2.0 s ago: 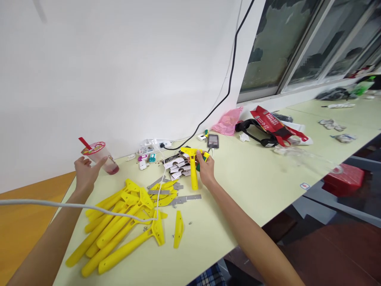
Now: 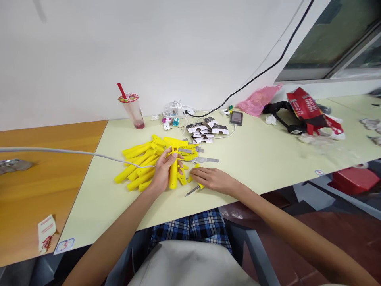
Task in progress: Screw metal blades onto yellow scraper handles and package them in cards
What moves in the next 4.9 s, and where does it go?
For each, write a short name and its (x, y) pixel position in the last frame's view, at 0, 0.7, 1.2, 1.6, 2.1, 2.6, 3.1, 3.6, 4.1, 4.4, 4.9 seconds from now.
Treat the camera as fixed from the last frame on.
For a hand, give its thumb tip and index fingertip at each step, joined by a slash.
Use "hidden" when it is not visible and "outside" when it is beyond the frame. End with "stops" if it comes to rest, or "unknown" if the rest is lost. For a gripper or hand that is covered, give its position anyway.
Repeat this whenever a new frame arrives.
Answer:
green and yellow screwdriver: (200, 186) (206, 177) (211, 124) (209, 131) (207, 133) (200, 141) (198, 142) (198, 141) (197, 144) (210, 141) (205, 154)
yellow clamp plate: (197, 167) (194, 167) (200, 122) (199, 125) (190, 127) (182, 138) (177, 137) (178, 140) (176, 143) (179, 143) (169, 146)
left hand: (180, 154)/(176, 152) (176, 152)/(173, 150) (187, 149)/(181, 148) (182, 148)/(176, 147) (182, 150)/(175, 146) (184, 151)/(178, 147) (182, 150)/(177, 149) (180, 148)/(179, 152) (179, 147)/(179, 153) (176, 145)/(175, 153) (167, 149)/(173, 152)
right hand: (200, 180)/(192, 178) (205, 169)/(199, 170) (200, 119)/(202, 119) (200, 125)/(204, 127) (197, 127)/(202, 130) (188, 139)/(190, 143) (187, 142)/(189, 145) (187, 144)/(190, 146) (185, 148)/(186, 150) (197, 146)/(199, 145) (199, 161)/(201, 160)

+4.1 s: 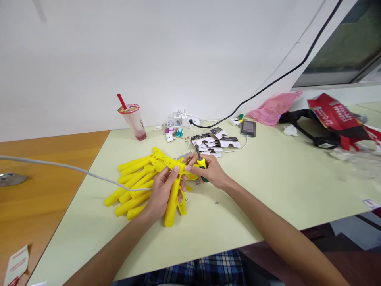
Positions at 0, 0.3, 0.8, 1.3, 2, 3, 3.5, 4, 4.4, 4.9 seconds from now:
yellow scraper handle: (174, 192) (172, 190) (170, 192) (162, 198) (169, 190) (173, 187) stops
green and yellow screwdriver: (202, 163) (218, 158) (212, 172) (221, 168) (215, 91) (179, 142) (181, 151) (191, 141) (182, 147) (179, 147)
yellow clamp plate: (176, 164) (179, 165) (167, 169) (157, 171) (166, 161) (174, 164) (173, 164) (173, 163) (172, 165) (175, 166)
metal scraper blade: hidden hidden hidden (205, 164) (181, 79) (167, 153) (173, 158) (173, 150) (169, 157) (174, 160)
left hand: (180, 167)/(181, 173) (176, 165)/(175, 174) (164, 172)/(172, 175) (153, 172)/(164, 170) (167, 164)/(171, 166) (172, 164)/(175, 172) stops
right hand: (187, 168)/(189, 169) (202, 165)/(205, 163) (206, 181)/(208, 179) (213, 177)/(217, 174) (185, 91)/(185, 81) (168, 152)/(166, 151) (175, 163)/(177, 158) (182, 152)/(189, 151) (174, 158)/(185, 155) (172, 156)/(178, 156)

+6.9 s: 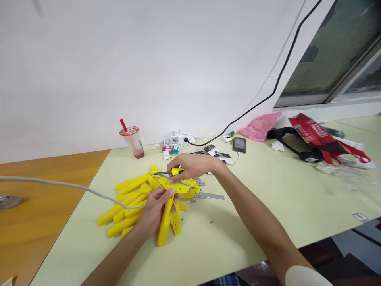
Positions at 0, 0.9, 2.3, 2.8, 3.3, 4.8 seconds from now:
yellow scraper handle: (167, 213) (168, 213) (166, 208) (171, 202) (172, 200) (175, 219)
green and yellow screwdriver: (176, 171) (174, 171) (205, 199) (198, 196) (201, 188) (200, 190)
yellow clamp plate: (174, 187) (174, 186) (169, 181) (175, 176) (173, 175) (179, 190)
metal scraper blade: (177, 181) (176, 181) (169, 176) (175, 172) (173, 171) (182, 185)
left hand: (177, 191)/(174, 195) (174, 187)/(176, 194) (169, 183)/(169, 185) (176, 178)/(177, 181) (175, 178)/(176, 180) (184, 195)/(187, 198)
right hand: (169, 184)/(174, 179) (169, 182)/(174, 178) (196, 210)/(195, 204) (193, 204)/(192, 204) (194, 190)/(195, 191) (186, 196)/(190, 185)

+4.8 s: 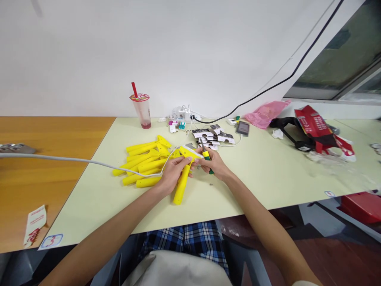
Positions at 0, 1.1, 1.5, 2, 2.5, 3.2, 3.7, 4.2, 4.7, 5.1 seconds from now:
yellow scraper handle: (183, 176) (175, 167) (174, 168) (173, 167) (174, 166) (172, 166) (173, 166) (176, 173) (178, 182) (178, 181)
green and yellow screwdriver: (207, 156) (194, 175) (194, 176) (191, 174) (194, 171) (193, 169) (194, 170) (209, 149) (201, 158) (201, 156)
yellow clamp plate: (189, 154) (177, 146) (177, 146) (176, 146) (179, 146) (176, 145) (177, 146) (188, 154) (193, 162) (193, 161)
metal scraper blade: (192, 151) (178, 141) (179, 142) (178, 142) (181, 142) (177, 141) (177, 141) (190, 150) hidden hidden
left hand: (194, 158)/(194, 162) (182, 146)/(181, 150) (181, 147)/(181, 150) (180, 147)/(180, 151) (183, 147)/(179, 151) (179, 146)/(178, 149) (179, 147)/(178, 150) (190, 155)/(187, 159) (200, 163)/(196, 166) (200, 163)/(197, 167)
right hand: (194, 160)/(197, 154) (188, 181)/(187, 181) (190, 182)/(188, 182) (188, 182)/(187, 181) (191, 177)/(193, 177) (188, 174)/(189, 175) (191, 175)/(190, 177) (197, 150)/(196, 152) (192, 158)/(191, 159) (190, 158)/(192, 161)

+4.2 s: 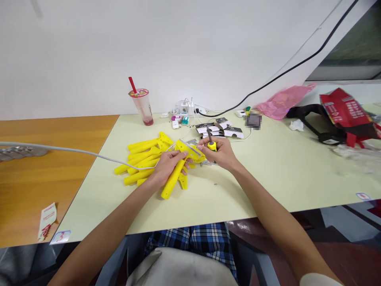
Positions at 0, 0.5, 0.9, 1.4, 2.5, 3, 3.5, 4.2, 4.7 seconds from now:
yellow scraper handle: (176, 172) (179, 182) (178, 182) (178, 182) (189, 160) (190, 157) (179, 167) (181, 175) (180, 177)
green and yellow screwdriver: (212, 146) (203, 156) (203, 154) (203, 151) (207, 148) (210, 155) (215, 146) stops
yellow clamp plate: (189, 152) (194, 160) (194, 159) (196, 161) (198, 155) (199, 151) (192, 146) (198, 153) (199, 155)
metal scraper blade: (191, 148) hidden hidden hidden hidden (201, 147) (194, 141) (200, 148) (200, 150)
left hand: (191, 153)/(188, 158) (202, 162)/(198, 165) (201, 162)/(199, 165) (202, 164)/(198, 167) (192, 164)/(195, 147) (190, 164)/(201, 155) (189, 153)/(182, 148) (192, 160)/(187, 153) (192, 162)/(188, 154)
right hand: (198, 148)/(198, 150) (193, 157)/(193, 157) (191, 156)/(194, 159) (190, 158)/(192, 151) (193, 150)/(197, 151) (196, 141)/(202, 154) (204, 133)/(204, 143) (202, 148)/(205, 149) (202, 150)/(207, 152)

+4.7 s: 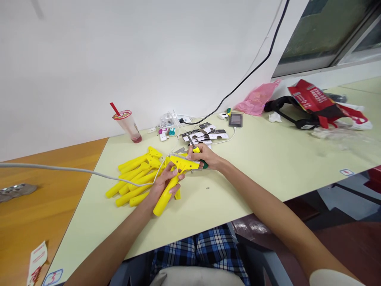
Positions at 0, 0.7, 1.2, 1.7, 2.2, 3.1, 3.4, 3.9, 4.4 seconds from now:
yellow scraper handle: (170, 188) (165, 184) (164, 184) (164, 182) (168, 186) (182, 198) (184, 206) (186, 209) (185, 209)
green and yellow screwdriver: (197, 152) (206, 149) (219, 183) (209, 180) (220, 177) (212, 175) (217, 181) (220, 185) (221, 187)
yellow clamp plate: (185, 164) (178, 159) (176, 160) (175, 159) (180, 163) (192, 172) (196, 177) (197, 181) (197, 182)
metal scraper blade: (185, 158) (178, 153) (177, 154) (176, 153) (181, 158) (194, 166) (197, 171) (198, 176) (198, 176)
left hand: (178, 171)/(175, 164) (172, 167)/(168, 161) (171, 169)/(168, 161) (169, 168)/(169, 161) (175, 172)/(173, 163) (195, 182)/(190, 175) (197, 186)/(192, 181) (198, 190)/(193, 183) (198, 191)/(194, 184)
right hand: (185, 159)/(192, 159) (197, 145)/(197, 143) (208, 194)/(212, 190) (202, 187)/(205, 188) (210, 178)/(215, 181) (199, 174)/(201, 177) (204, 182)/(206, 183) (208, 186)/(209, 186) (211, 186)/(212, 190)

